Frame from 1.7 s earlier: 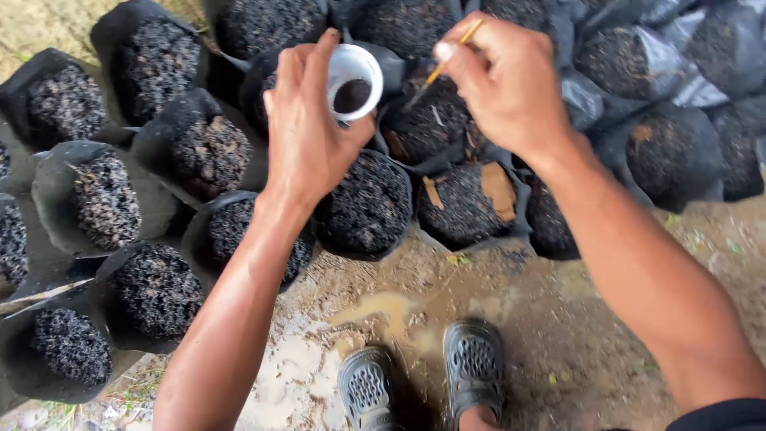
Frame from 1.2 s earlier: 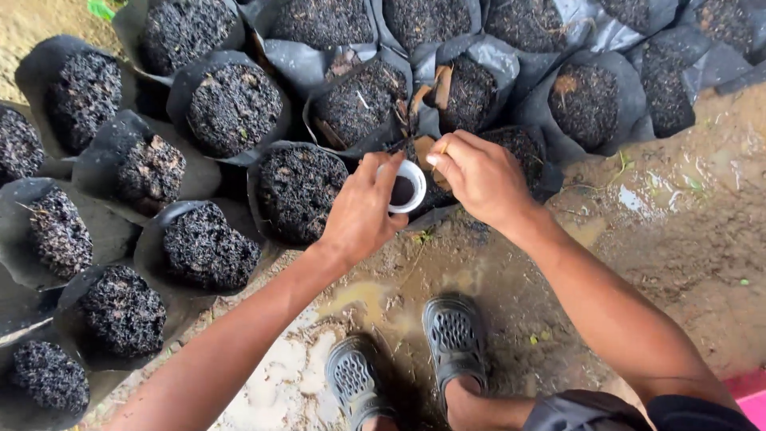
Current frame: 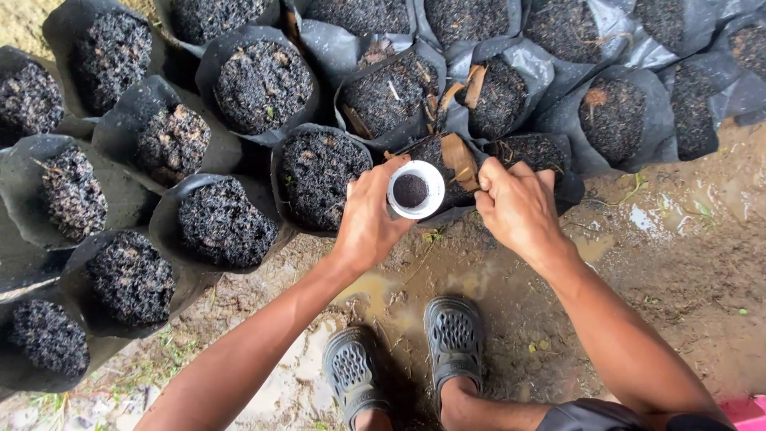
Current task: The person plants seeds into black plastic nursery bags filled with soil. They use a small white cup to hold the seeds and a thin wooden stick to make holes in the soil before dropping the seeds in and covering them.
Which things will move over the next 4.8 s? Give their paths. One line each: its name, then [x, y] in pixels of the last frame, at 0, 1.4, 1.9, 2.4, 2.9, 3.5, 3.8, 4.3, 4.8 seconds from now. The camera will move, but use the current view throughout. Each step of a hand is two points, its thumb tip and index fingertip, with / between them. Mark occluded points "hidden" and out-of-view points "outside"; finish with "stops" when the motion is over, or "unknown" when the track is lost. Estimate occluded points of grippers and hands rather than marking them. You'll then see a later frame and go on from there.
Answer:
white plastic seed cup: [415, 189] [308, 267] [330, 281] [253, 205] [203, 244] [202, 243] [206, 239] [216, 239] [219, 241]
thin wooden stick: [464, 175] [446, 178] stops
left hand: [416, 216]/[403, 165] [328, 286]/[288, 236] [346, 300]/[318, 256] [279, 230]/[219, 175] [229, 260]/[163, 218] [227, 258]/[163, 218] [232, 255]/[168, 214] [241, 256]/[181, 214] [245, 258]/[181, 215]
right hand: [483, 196]/[489, 190] [311, 265]/[320, 264] [327, 272]/[338, 280] [250, 189]/[257, 183] [324, 198]/[331, 193] [266, 155]/[272, 147] [315, 125]/[315, 125] [358, 188]/[340, 190] [336, 142]/[331, 133]

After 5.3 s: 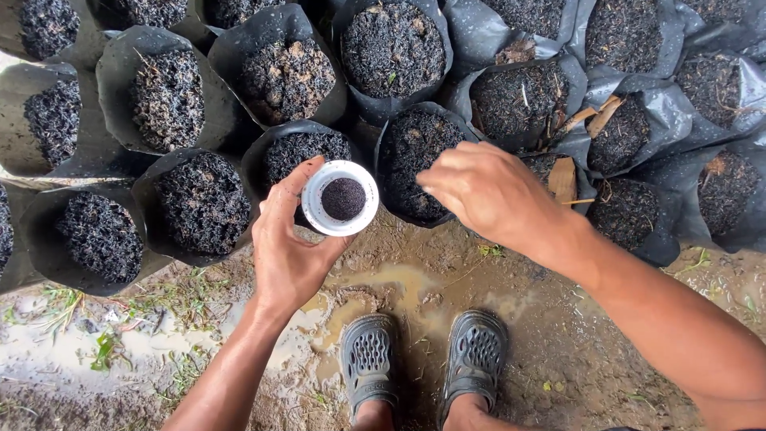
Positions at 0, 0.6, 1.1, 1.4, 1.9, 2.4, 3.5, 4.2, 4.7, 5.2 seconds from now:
white plastic seed cup: [340, 199] [345, 199] [347, 202] [347, 201] [346, 201] [344, 202] [353, 205] [364, 199] [354, 179] [362, 162]
left hand: [359, 222]/[317, 161] [361, 225]/[323, 161] [361, 227]/[326, 163] [361, 229]/[325, 163] [358, 225]/[324, 165] [359, 227]/[320, 163] [367, 228]/[335, 166] [378, 222]/[347, 161] [370, 201]/[331, 142] [375, 184]/[347, 117]
right hand: [426, 197]/[415, 181] [454, 199]/[480, 189] [442, 164]/[471, 163] [446, 180]/[457, 172] [413, 186]/[441, 188] [417, 186]/[435, 198] [437, 156]/[415, 155] [414, 180]/[425, 193] [431, 174]/[412, 173] [432, 190]/[426, 187]

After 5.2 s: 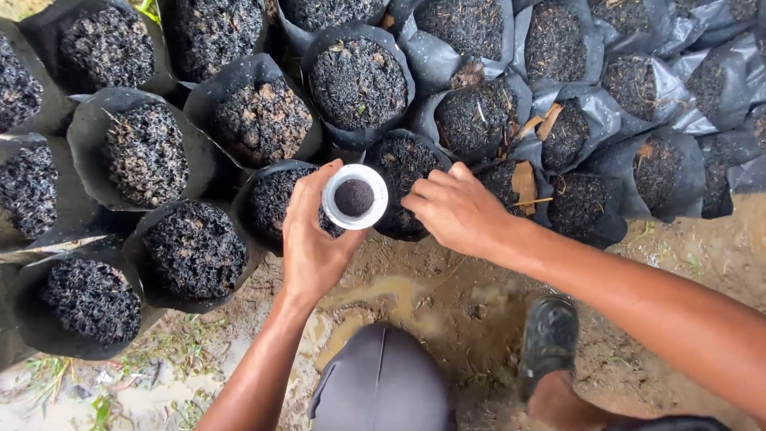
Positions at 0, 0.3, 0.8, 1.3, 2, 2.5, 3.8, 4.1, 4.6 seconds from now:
white plastic seed cup: [354, 198] [365, 196] [423, 187] [497, 112] [486, 84] [512, 84] stops
thin wooden stick: [534, 201] [534, 201] [481, 183] [531, 145] hidden hidden [523, 234] hidden hidden
left hand: [369, 217]/[337, 162] [391, 221]/[359, 167] [474, 216]/[457, 156] [570, 135]/[561, 73] [516, 78]/[520, 50] [543, 77]/[540, 51] [509, 263]/[517, 259] [517, 259]/[523, 258] [480, 252]/[491, 247]
right hand: [416, 212]/[410, 209] [420, 199]/[412, 192] [500, 158]/[489, 163] [593, 102]/[578, 119] [558, 63]/[545, 60] [577, 156]/[561, 141] [573, 232]/[560, 232] [561, 237]/[551, 240] [542, 235]/[532, 233]

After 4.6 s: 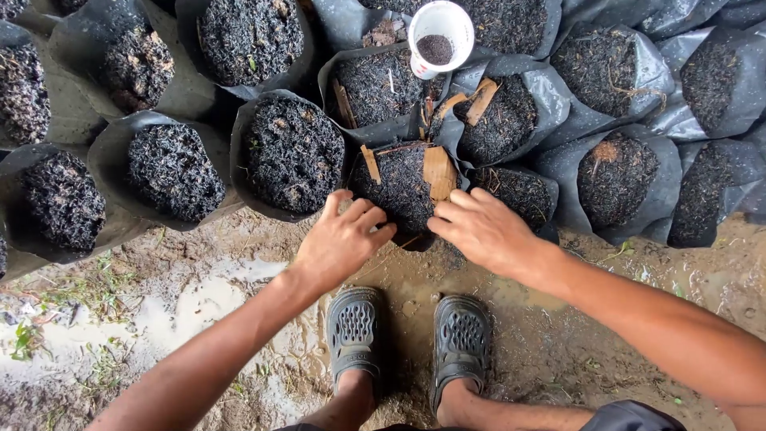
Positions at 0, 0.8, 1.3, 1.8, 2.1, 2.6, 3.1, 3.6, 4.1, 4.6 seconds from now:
wide brown cardboard scrap: [439, 172] [439, 172] [439, 172] [441, 185] [440, 172] [438, 182] [345, 205] [263, 266] stops
left hand: [366, 240]/[378, 236] [388, 148]/[394, 127] [388, 132]/[395, 129] [437, 190]/[428, 168] [445, 187]/[440, 170] [438, 194]/[424, 149] [306, 221]/[302, 218] [209, 306]/[202, 294] [322, 215]/[318, 206] [364, 148]/[363, 154]
right hand: [447, 232]/[440, 228] [421, 141]/[423, 138] [429, 132]/[430, 130] [451, 166]/[452, 165] [465, 157]/[459, 147] [459, 179]/[452, 178] [331, 210]/[325, 207] [234, 288]/[228, 284] [361, 165]/[358, 165] [398, 145]/[404, 146]

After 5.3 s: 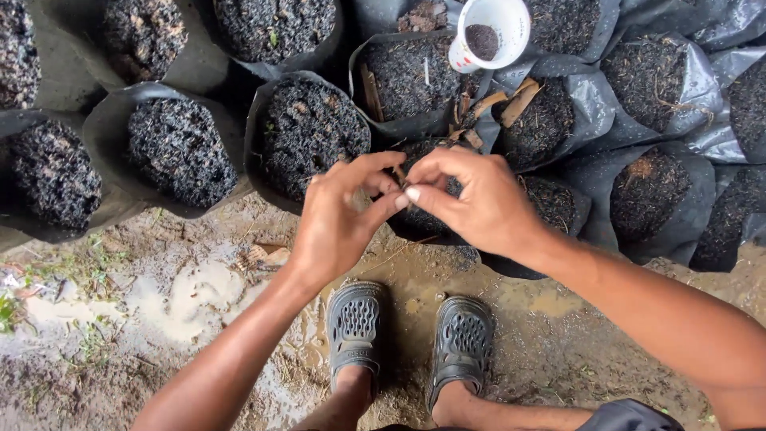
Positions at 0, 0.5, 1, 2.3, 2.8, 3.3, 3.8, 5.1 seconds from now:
thin wooden stick: hidden hidden hidden [483, 219] [488, 216] [475, 226] [463, 236] [425, 211]
narrow brown cardboard strip: [401, 177] [273, 260] hidden hidden hidden hidden hidden hidden
left hand: [409, 198]/[407, 165] [266, 270]/[257, 261] [207, 290]/[198, 272] [437, 263]/[434, 250] [431, 255]/[436, 262] [455, 256]/[466, 258] [416, 257]/[425, 260] [394, 250]/[388, 249]
right hand: [415, 191]/[404, 185] [266, 272]/[260, 270] [279, 299]/[274, 297] [487, 216]/[474, 209] [493, 219]/[488, 214] [501, 225]/[495, 221] [479, 240]/[472, 240] [426, 214]/[417, 207]

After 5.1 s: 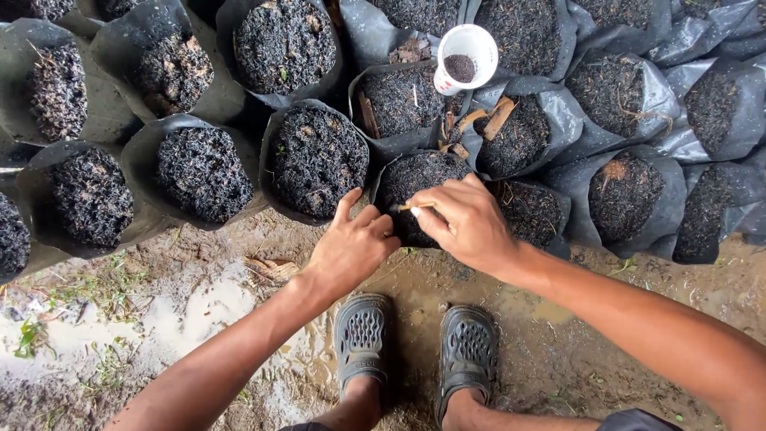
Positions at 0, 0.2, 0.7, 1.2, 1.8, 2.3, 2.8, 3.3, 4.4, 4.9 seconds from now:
thin wooden stick: [414, 206] [417, 206] [442, 205] [440, 215] hidden hidden [459, 198] [430, 199] [407, 176] [411, 164]
left hand: [391, 249]/[385, 248] [383, 249]/[387, 250] [409, 265]/[417, 267] [411, 262]/[420, 263] [444, 256]/[453, 255] [455, 249]/[461, 251] [414, 254]/[429, 245] [385, 238]/[386, 241] [371, 185]/[377, 179] [369, 188]/[378, 175]
right hand: [415, 208]/[407, 204] [420, 205]/[412, 204] [441, 203]/[433, 201] [442, 212]/[441, 216] [459, 203]/[462, 210] [475, 203]/[481, 213] [458, 199]/[451, 200] [429, 202]/[421, 198] [407, 175]/[396, 172] [413, 163]/[405, 159]

